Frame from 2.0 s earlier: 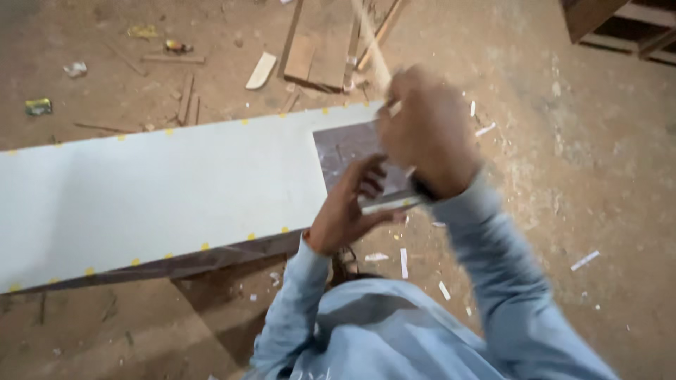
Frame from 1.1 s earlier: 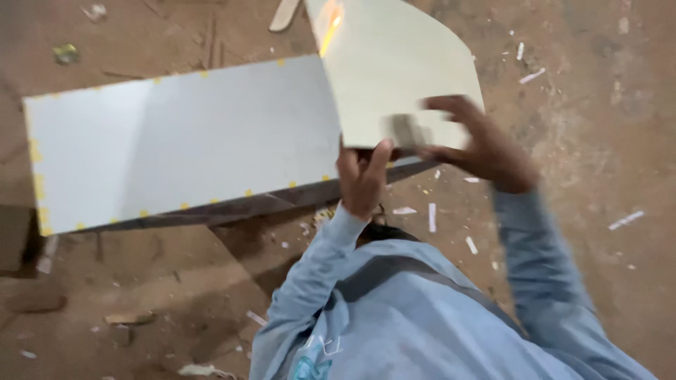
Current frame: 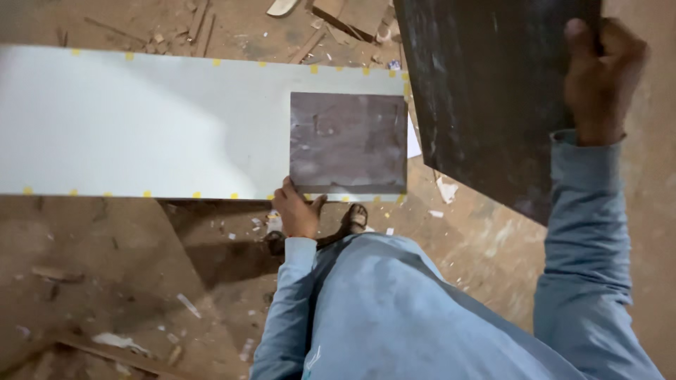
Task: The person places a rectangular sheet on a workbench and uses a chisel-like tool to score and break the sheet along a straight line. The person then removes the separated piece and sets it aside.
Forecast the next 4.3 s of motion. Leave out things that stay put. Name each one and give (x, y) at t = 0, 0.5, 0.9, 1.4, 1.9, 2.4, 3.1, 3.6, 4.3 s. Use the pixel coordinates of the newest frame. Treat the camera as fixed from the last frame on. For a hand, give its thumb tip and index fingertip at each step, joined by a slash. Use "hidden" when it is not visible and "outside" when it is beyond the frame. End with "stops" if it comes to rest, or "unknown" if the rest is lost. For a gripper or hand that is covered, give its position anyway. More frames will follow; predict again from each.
pale green laminate sheet with dark back: (488, 90) (514, 24) (512, 7) outside (509, 25) (519, 34) (519, 39) (530, 43) (529, 107)
small square purple-brown board: (348, 142) (358, 142) (369, 142) (370, 144) (369, 102) (356, 69) (354, 92) (338, 127) (356, 114)
left hand: (324, 195)/(289, 175) (341, 198)/(319, 196) (337, 182)/(314, 184) (321, 192)/(323, 186) (298, 86)/(307, 100) (291, 45)/(299, 60) (289, 81)/(296, 89) (275, 170)/(281, 171) (521, 171)/(511, 141)
right hand: (583, 39)/(596, 67) outside outside outside/(585, 0) outside outside outside/(607, 6) (607, 33)/(607, 39) (524, 182)/(529, 167)

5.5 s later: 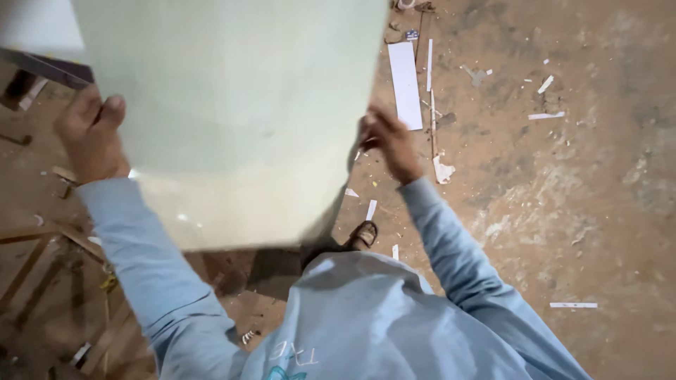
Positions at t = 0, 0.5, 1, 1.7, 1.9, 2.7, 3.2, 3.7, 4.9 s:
pale green laminate sheet with dark back: (235, 111) (235, 136) (261, 137) (258, 150) (259, 155) (252, 149) (255, 163) (275, 152) (264, 183)
left hand: (123, 97)/(110, 107) (143, 109)/(136, 107) (177, 128)/(176, 121) (188, 135)/(178, 122) (191, 136)/(181, 124) (192, 135)/(185, 123) (194, 136)/(186, 124) (208, 123)/(193, 109) (283, 145)/(262, 141)
right hand: (372, 119)/(366, 105) (337, 131)/(340, 121) (356, 141)/(356, 131) (353, 165)/(352, 171) (353, 167)/(351, 172) (320, 70)/(322, 45) (297, 91)/(297, 65) (313, 82)/(329, 68) (301, 100)/(306, 75)

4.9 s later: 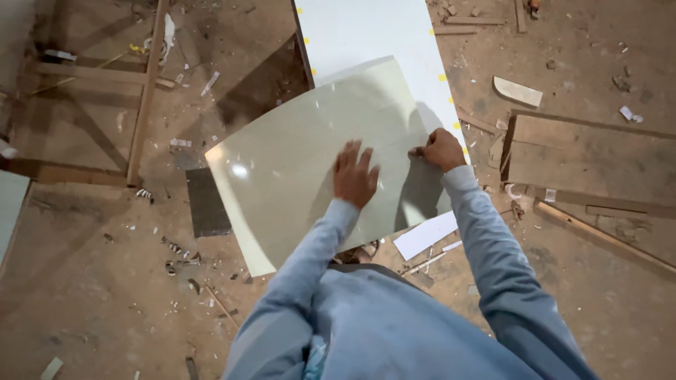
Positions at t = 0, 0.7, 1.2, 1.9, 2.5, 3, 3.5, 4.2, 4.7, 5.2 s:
pale green laminate sheet with dark back: (327, 164) (322, 158) (325, 150) (319, 158) (313, 161) (309, 160) (315, 148) (318, 149) (319, 141) (341, 170)
left hand: (376, 166)/(370, 148) (360, 221)/(362, 219) (355, 205)/(363, 206) (389, 229)/(385, 240) (385, 137)/(376, 108) (378, 132)/(379, 107) (383, 91)/(388, 68) (360, 143)/(352, 117) (356, 86)/(345, 63) (303, 118)/(295, 98)
right hand: (412, 151)/(433, 142) (410, 144)/(432, 135) (415, 143)/(435, 149) (405, 138)/(427, 135) (401, 158)/(421, 149) (379, 150)/(381, 123) (370, 155)/(392, 122) (375, 149)/(396, 119) (373, 150)/(399, 120) (376, 148)/(409, 119)

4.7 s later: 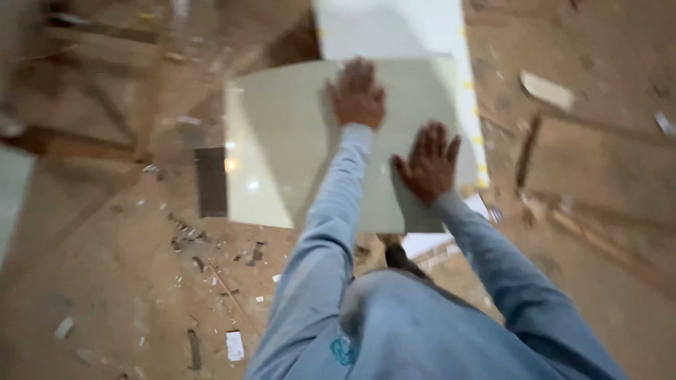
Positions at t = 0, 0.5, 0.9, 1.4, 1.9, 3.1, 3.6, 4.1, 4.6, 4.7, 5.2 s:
pale green laminate sheet with dark back: (340, 146) (362, 178) (376, 225) (358, 200) (346, 178) (354, 184) (365, 190) (363, 193) (372, 201) (368, 202) (357, 197)
long metal file with pale handle: hidden hidden outside hidden hidden (472, 128) (473, 131) (463, 131) (458, 138) (461, 137) (443, 140)
left hand: (384, 89)/(374, 63) (326, 122)/(320, 100) (56, 151)/(41, 145) (101, 70)/(89, 63) (86, 71)/(75, 65) (369, 267)/(364, 267) (391, 255)/(397, 245) (409, 250)/(412, 239) (409, 248)/(411, 239) (407, 248)/(411, 240) (405, 248)/(411, 234)
right hand: (398, 160)/(428, 129) (404, 159)/(440, 130) (437, 169)/(450, 142) (441, 144)/(453, 122) (421, 107)/(471, 100) (442, 139)/(443, 126) (442, 153)/(443, 136) (430, 150)/(431, 137) (430, 153)/(433, 138) (431, 152)/(434, 136) (429, 162)/(434, 144)

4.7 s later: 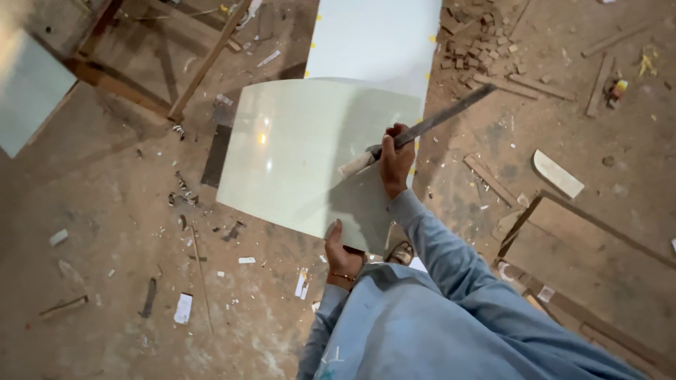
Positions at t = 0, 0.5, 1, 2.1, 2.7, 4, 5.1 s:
pale green laminate sheet with dark back: (315, 161) (310, 157) (305, 163) (308, 150) (306, 179) (301, 154) (303, 161)
long metal file with pale handle: (417, 130) (403, 131) (400, 133) (400, 119) (401, 135) (412, 150) (424, 146)
left hand: (337, 219)/(344, 214) (334, 217)/(346, 209) (337, 223)/(348, 215) (343, 169)/(333, 156) (368, 122)/(366, 97) (381, 105)/(379, 93) (392, 148)/(399, 126)
right hand: (387, 134)/(395, 123) (384, 147)/(395, 133) (387, 150)/(393, 139) (396, 144)/(403, 128) (396, 153)/(406, 140) (398, 159)/(402, 156) (412, 159)/(418, 150)

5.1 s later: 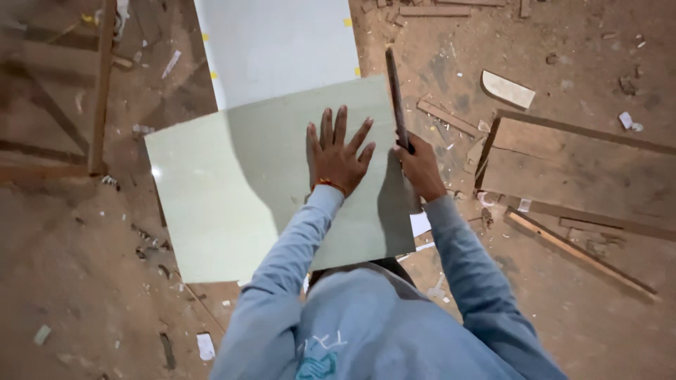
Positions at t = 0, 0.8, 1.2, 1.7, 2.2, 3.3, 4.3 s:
long metal file with pale handle: (402, 129) (400, 164) (413, 162) (412, 187) (418, 225) (404, 146) (401, 97)
left hand: (372, 149)/(370, 122) (371, 144)/(369, 116) (371, 141)/(368, 113) (371, 140)/(368, 113) (374, 137)/(371, 110) (384, 130)/(374, 97) (395, 121)/(385, 87)
right hand: (395, 147)/(398, 135) (398, 161)/(393, 153) (415, 156)/(405, 164) (415, 185)/(404, 182) (418, 224)/(413, 211) (418, 156)/(416, 153) (414, 113)/(410, 131)

